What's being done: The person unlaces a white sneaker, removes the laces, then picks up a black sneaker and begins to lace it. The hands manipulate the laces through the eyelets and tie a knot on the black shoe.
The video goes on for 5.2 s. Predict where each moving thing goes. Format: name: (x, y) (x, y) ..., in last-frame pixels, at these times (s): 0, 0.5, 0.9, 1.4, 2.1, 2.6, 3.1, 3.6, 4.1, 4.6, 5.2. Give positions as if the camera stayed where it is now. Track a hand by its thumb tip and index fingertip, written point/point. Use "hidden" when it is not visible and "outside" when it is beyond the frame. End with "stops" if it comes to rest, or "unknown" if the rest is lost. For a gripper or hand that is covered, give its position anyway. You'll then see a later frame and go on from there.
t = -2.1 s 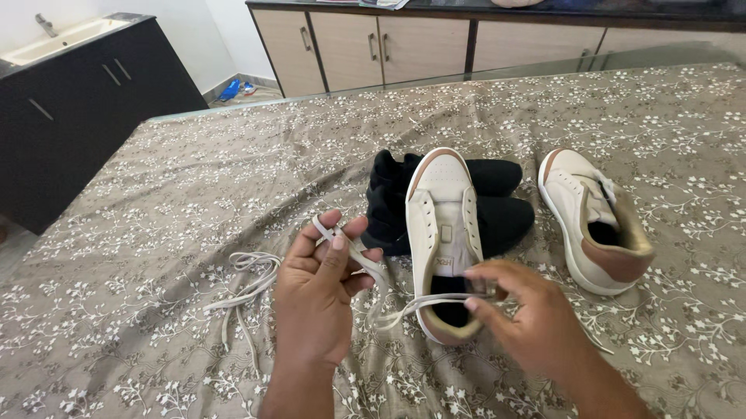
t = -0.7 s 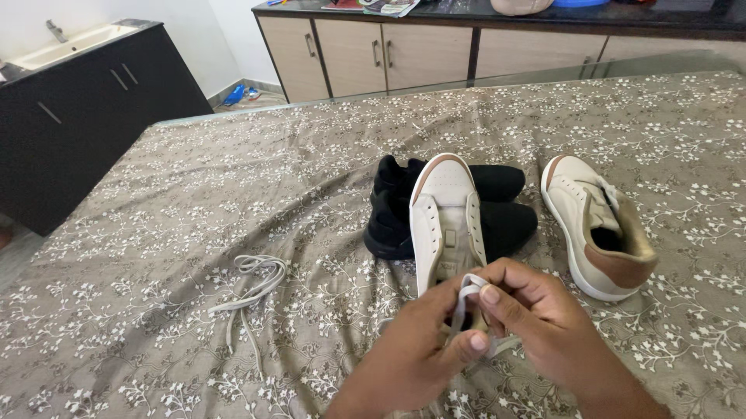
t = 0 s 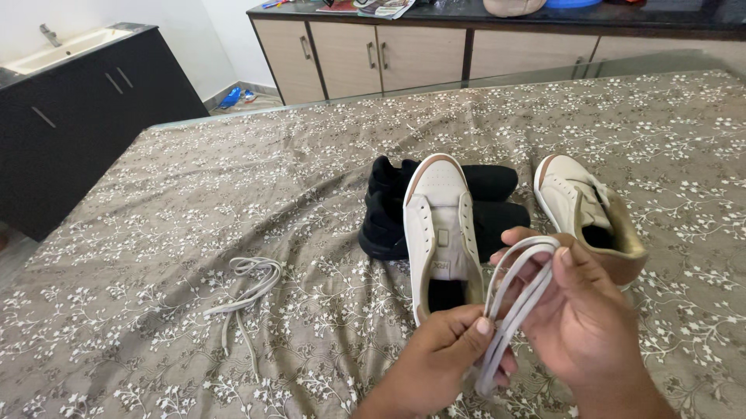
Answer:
white shoelace: (513, 303) (481, 287) (333, 312) (324, 271) (244, 291) stops
white sneaker with tan trim: (442, 242) (442, 242) (442, 242) (442, 242) (442, 242) (446, 240) (441, 243) (316, 203) (332, 194) (327, 207) (327, 207)
black sneaker: (481, 223) (481, 223) (481, 223) (481, 223) (481, 223) (481, 223) (481, 223) (481, 223) (481, 223) (447, 225) (438, 298)
black shoelace: hidden hidden hidden hidden hidden hidden hidden (429, 209) (429, 209) (428, 210) (414, 276)
left hand: (487, 322)/(513, 339) (444, 321)/(456, 341) (326, 267)/(345, 264) (332, 260)/(339, 245) (309, 280)/(289, 267) (472, 340)/(419, 255) (461, 359)/(433, 334) (352, 264)/(329, 260) (351, 241)/(319, 200) (402, 247)/(391, 226) (371, 313)/(342, 297)
right hand: (565, 252)/(525, 239) (554, 240)/(532, 243) (497, 271)/(493, 274) (479, 290)/(483, 284) (487, 282)/(483, 279) (513, 272)/(535, 254) (482, 269)/(519, 237) (476, 274)/(507, 235) (476, 271)/(506, 235) (508, 258)/(531, 235) (620, 266)/(551, 252)

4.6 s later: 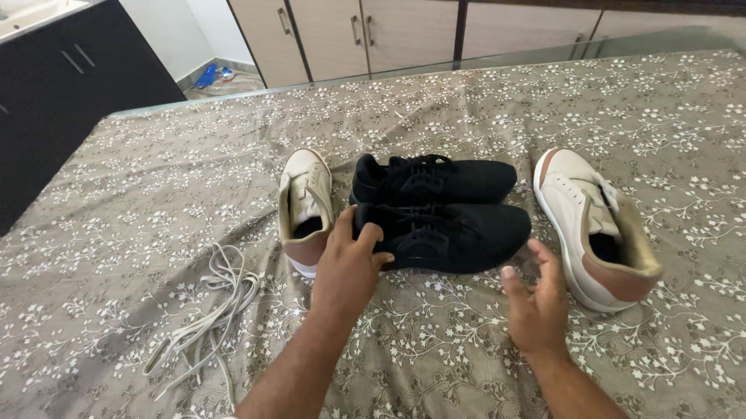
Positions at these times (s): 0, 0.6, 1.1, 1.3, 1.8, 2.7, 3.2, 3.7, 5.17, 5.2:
white sneaker with tan trim: (594, 228) (594, 228) (594, 228) (594, 228) (594, 228) (594, 228) (594, 228) (594, 228) (452, 166) (437, 165)
black sneaker: (441, 236) (431, 316) (438, 352) stops
black sneaker: (434, 182) (434, 182) (434, 182) (434, 182) (434, 182) (427, 191) (281, 154) (253, 230) (276, 220) (276, 220)
black shoelace: (420, 216) (403, 293) (416, 332) (408, 330) stops
left hand: (391, 261)/(378, 238) (354, 343)/(321, 327) (366, 389)/(330, 336) (328, 330)/(317, 295) (365, 230)/(358, 193) (381, 209)/(360, 197) (261, 185)/(221, 191) (256, 255)/(222, 262) (306, 247)/(295, 240) (308, 246)/(298, 239)
right hand: (508, 273)/(533, 245) (632, 284)/(555, 264) (613, 276)/(551, 271) (592, 270)/(544, 271) (538, 265)/(528, 267) (527, 265)/(520, 268) (527, 265)/(520, 269) (528, 265)/(521, 269) (509, 203)/(500, 190) (500, 200)/(489, 188)

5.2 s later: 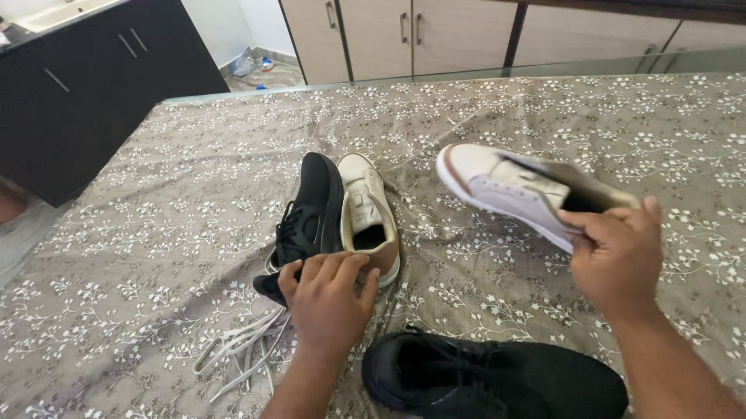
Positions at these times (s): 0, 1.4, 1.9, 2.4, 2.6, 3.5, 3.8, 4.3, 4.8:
white sneaker with tan trim: (368, 216) (505, 225) (526, 267) (523, 260) (524, 263) (571, 288) stops
white sneaker with tan trim: (534, 198) (602, 248) stops
black sneaker: (492, 377) (492, 377) (492, 377) (492, 377) (492, 377) (518, 295) (482, 267) (489, 265) (494, 262)
black shoelace: (469, 363) (469, 363) (469, 363) (469, 363) (469, 363) (494, 312) (481, 276) (501, 271) (504, 279)
left hand: (372, 269)/(362, 260) (401, 295)/(416, 279) (418, 270)/(432, 261) (434, 280)/(442, 265) (448, 301)/(444, 282) (467, 348)/(478, 298) (500, 324)/(472, 298) (514, 349)/(475, 286) (496, 334)/(473, 290)
right hand: (578, 231)/(568, 218) (634, 251)/(609, 246) (657, 271)/(623, 231) (578, 268)/(598, 241) (584, 265)/(603, 245) (611, 258)/(618, 254) (609, 259)/(614, 252) (611, 259)/(616, 252) (602, 265)/(611, 258)

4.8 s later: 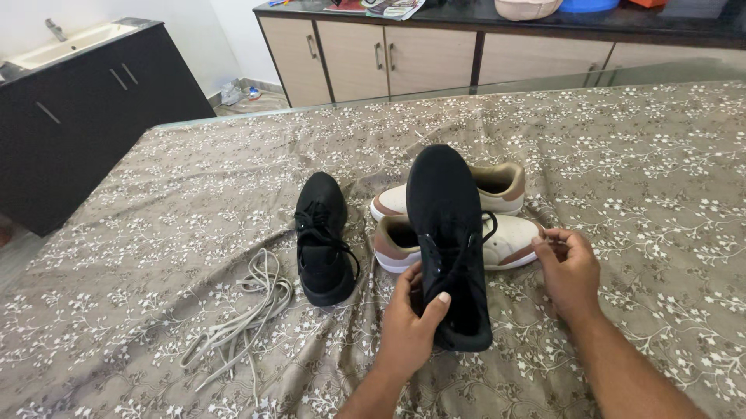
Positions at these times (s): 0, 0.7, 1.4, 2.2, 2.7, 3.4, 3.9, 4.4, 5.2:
left hand: (443, 296)/(425, 264) (437, 327)/(414, 290) (442, 332)/(422, 296) (446, 290)/(446, 263) (451, 281)/(441, 269) (448, 290)/(447, 265) (448, 285)/(445, 264) (448, 283)/(443, 262) (450, 287)/(447, 267)
right hand: (537, 241)/(546, 236) (511, 278)/(508, 272) (467, 279)/(464, 260) (462, 285)/(469, 277) (463, 286)/(466, 279) (454, 282)/(461, 275) (458, 280)/(466, 275) (454, 284)/(450, 267) (459, 280)/(465, 272)

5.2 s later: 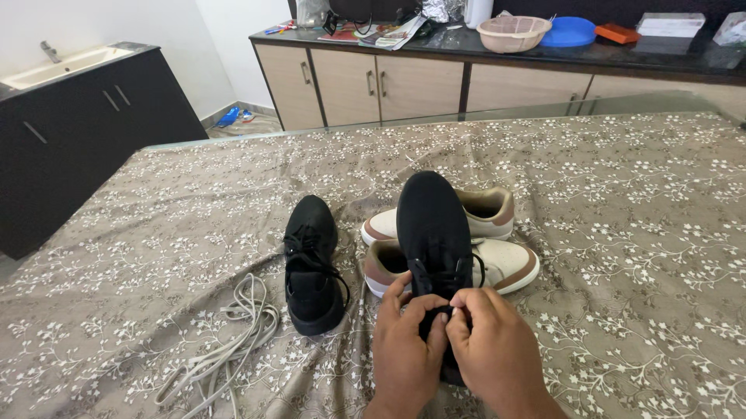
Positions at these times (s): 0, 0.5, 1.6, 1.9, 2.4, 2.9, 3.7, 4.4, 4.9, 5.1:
black shoelace: (449, 293) (449, 295) (449, 297) (463, 297) (462, 302) (462, 308) (503, 310) (461, 303) (467, 308) (467, 307)
right hand: (454, 312)/(459, 303) (453, 312)/(456, 288) (454, 316)/(462, 303) (479, 301)/(476, 301) (486, 297)/(489, 295) (463, 312)/(469, 295) (633, 304)/(626, 306) (469, 321)/(474, 304) (486, 311)/(492, 316) (483, 313)/(481, 318)

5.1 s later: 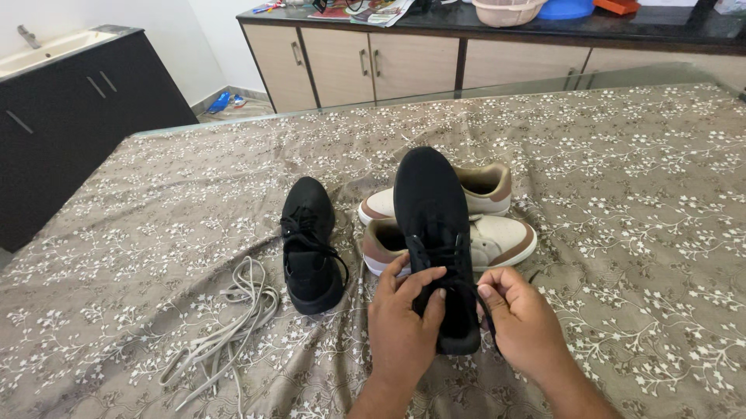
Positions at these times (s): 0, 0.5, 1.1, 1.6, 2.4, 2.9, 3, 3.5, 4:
black shoelace: (464, 282) (454, 275) (445, 272) (445, 276) (452, 280) (470, 278) (483, 281) (469, 274) (456, 275)
left hand: (440, 294)/(438, 270) (442, 298)/(433, 284) (436, 298)/(423, 289) (439, 296)/(435, 285) (437, 300)/(428, 288) (432, 288)/(435, 273) stops
right hand: (480, 286)/(478, 292) (474, 280)/(475, 270) (453, 274)/(453, 267) (453, 275)/(452, 272) (464, 279)/(467, 279) (507, 265)/(497, 272) (549, 262)/(535, 262) (484, 281)/(488, 274) (468, 282)/(473, 276)

